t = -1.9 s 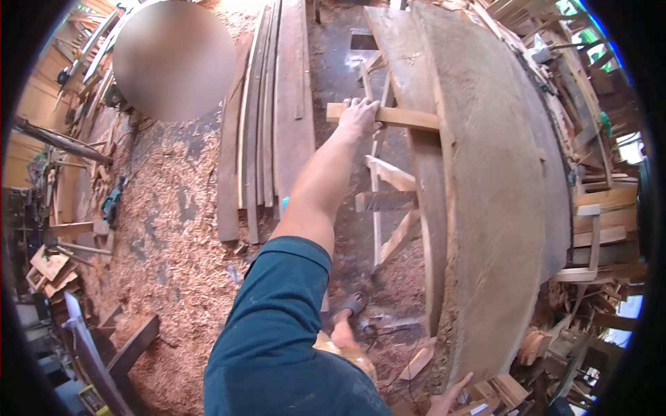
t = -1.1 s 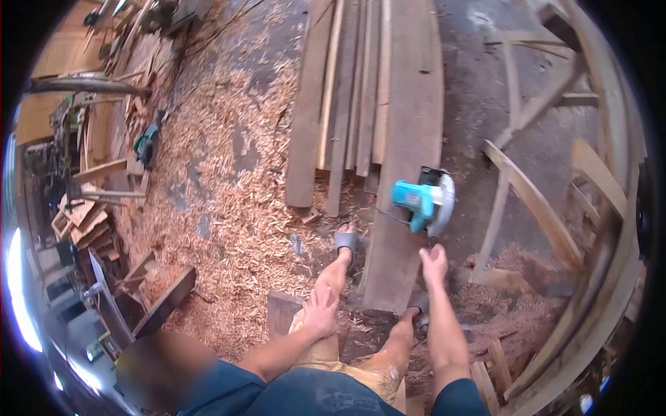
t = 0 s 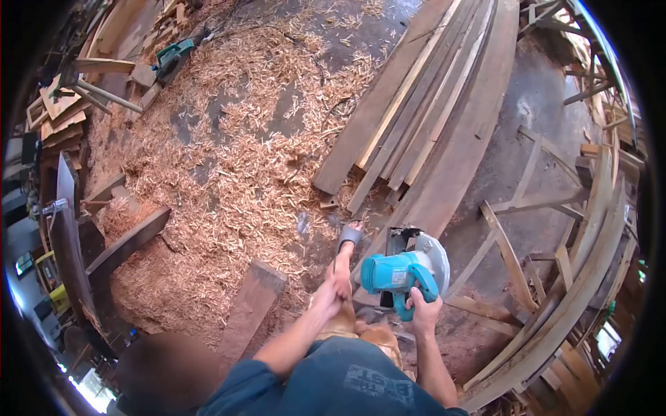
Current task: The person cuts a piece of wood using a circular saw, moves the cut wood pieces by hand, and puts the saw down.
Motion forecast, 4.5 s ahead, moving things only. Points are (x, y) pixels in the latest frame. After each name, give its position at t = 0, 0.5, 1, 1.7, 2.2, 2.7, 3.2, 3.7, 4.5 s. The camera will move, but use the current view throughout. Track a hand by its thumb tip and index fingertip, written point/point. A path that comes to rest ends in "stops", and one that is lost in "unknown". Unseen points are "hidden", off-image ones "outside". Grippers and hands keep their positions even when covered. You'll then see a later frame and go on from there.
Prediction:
teal circular saw: (408, 271) (419, 339) (405, 342) (412, 252) (412, 252) (418, 261) (497, 355) (565, 360) (558, 346)
black power cord: (337, 260) (354, 314) (332, 303) (321, 274) (295, 192) (294, 245) (325, 217) (435, 172) (431, 209)
left hand: (335, 272)/(341, 280) (335, 292)/(336, 294) (314, 266)/(314, 266) (316, 183)/(315, 187) (332, 171)/(331, 170) (311, 182)/(314, 184) (410, 57)/(412, 59) (554, 92)/(537, 98) (600, 266)/(606, 259)
right hand: (413, 289)/(415, 285) (424, 348)/(423, 347) (412, 347)/(416, 343) (415, 261)/(419, 257) (417, 262)/(419, 259) (419, 266)/(421, 264) (486, 363)/(486, 359) (551, 368)/(550, 366) (558, 345)/(549, 348)

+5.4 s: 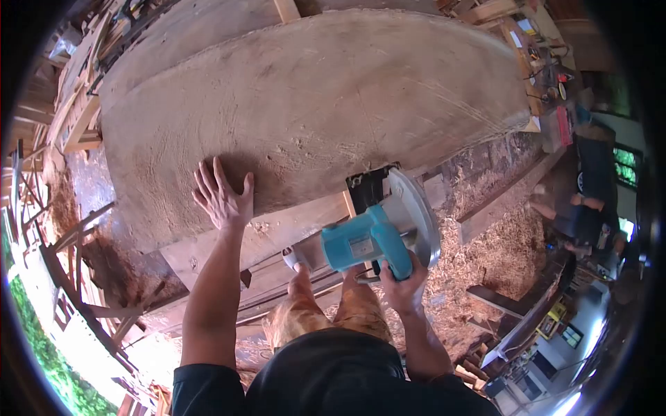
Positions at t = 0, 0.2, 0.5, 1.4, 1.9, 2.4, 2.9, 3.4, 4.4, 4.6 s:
teal circular saw: (382, 228) (381, 224) (383, 223) (383, 215) (382, 208) (380, 204) (379, 196) (376, 193) (374, 178) (373, 175)
right hand: (384, 264)/(391, 257) (376, 256)/(386, 251) (377, 256)/(385, 252) (376, 248)/(382, 245) (373, 243)/(377, 237) (372, 238)/(376, 231) (368, 229)/(373, 223) (366, 222)/(371, 217) (361, 207)/(367, 204) (359, 202)/(365, 200)

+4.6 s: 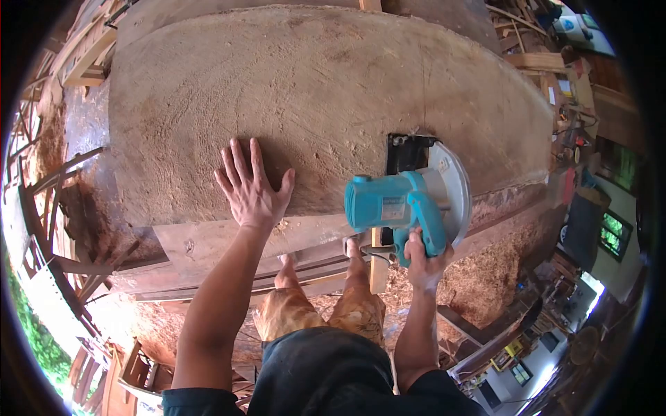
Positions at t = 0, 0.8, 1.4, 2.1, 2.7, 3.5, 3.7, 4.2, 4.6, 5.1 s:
teal circular saw: (409, 197) (409, 191) (411, 181) (409, 175) (412, 174) (400, 180) (400, 180) (400, 180) (408, 176) (407, 196)
black power cord: (377, 251) (377, 251) (377, 251) (377, 251) (377, 251) (366, 234) (366, 242) (355, 246) stops
right hand: (412, 233)/(416, 232) (414, 228)/(416, 224) (412, 216)/(417, 213) (421, 221)/(428, 214) (420, 225)/(430, 214) (390, 260)/(392, 251) (391, 275)/(389, 274) (357, 317)/(370, 306) (420, 216)/(435, 203) (412, 238)/(417, 235)

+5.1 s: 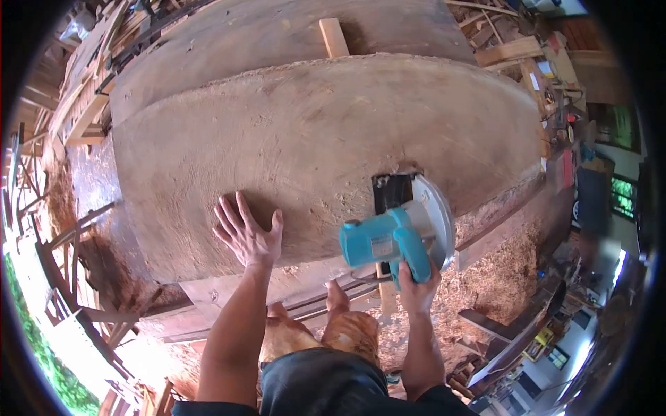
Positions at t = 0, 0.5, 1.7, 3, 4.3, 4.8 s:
teal circular saw: (400, 229) (412, 294) (407, 271) (404, 234) (402, 212) (401, 207)
right hand: (402, 271)/(407, 267) (411, 327)/(420, 322) (408, 306)/(412, 304) (407, 271)/(408, 269) (403, 252)/(406, 250) (402, 245)/(406, 242)

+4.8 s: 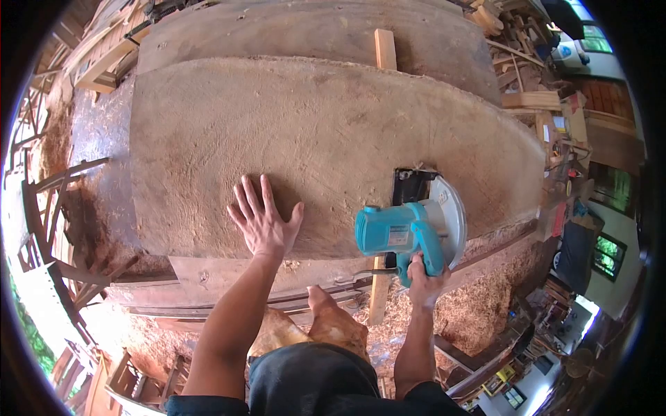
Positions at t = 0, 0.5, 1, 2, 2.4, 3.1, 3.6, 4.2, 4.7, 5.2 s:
teal circular saw: (412, 224) (414, 218) (414, 227) (411, 243) (413, 216) (415, 212) (416, 215) (415, 296) (418, 364) (396, 366)
right hand: (414, 259)/(417, 257) (415, 252)/(418, 248) (413, 258)/(416, 256) (411, 276)/(414, 275) (416, 249)/(419, 248) (419, 245)/(421, 245) (415, 246)/(419, 244) (413, 324)/(421, 317) (415, 376)/(421, 371) (400, 373)/(398, 372)

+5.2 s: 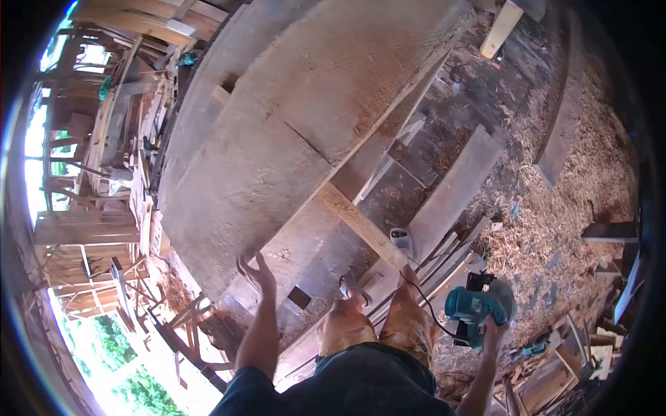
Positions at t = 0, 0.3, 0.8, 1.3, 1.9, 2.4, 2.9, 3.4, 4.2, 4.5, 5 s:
teal circular saw: (480, 308) (482, 309) (476, 301) (467, 303) (477, 296) (480, 285) (339, 219) (314, 217) (303, 204) (298, 194) (274, 171)
wide wooden slab: (286, 146) (286, 146) (294, 142) (276, 120) (282, 123) (288, 158) stops
left hand: (258, 253)/(240, 255) (273, 259)/(278, 258) (232, 252)/(246, 243) (204, 248)/(219, 242) (221, 250)/(237, 243) (227, 257)/(234, 261) (203, 275)/(199, 287) (208, 273)/(203, 284) (208, 273)/(203, 284) unknown
right hand: (489, 315)/(489, 315) (493, 312)/(491, 314) (492, 304)/(488, 310) (479, 308)/(474, 312) (487, 302)/(484, 308) (482, 303)/(497, 301) (347, 254)/(356, 240) (323, 247)/(330, 234) (313, 230)/(321, 223) (310, 221)/(315, 214) (285, 194)/(288, 190)

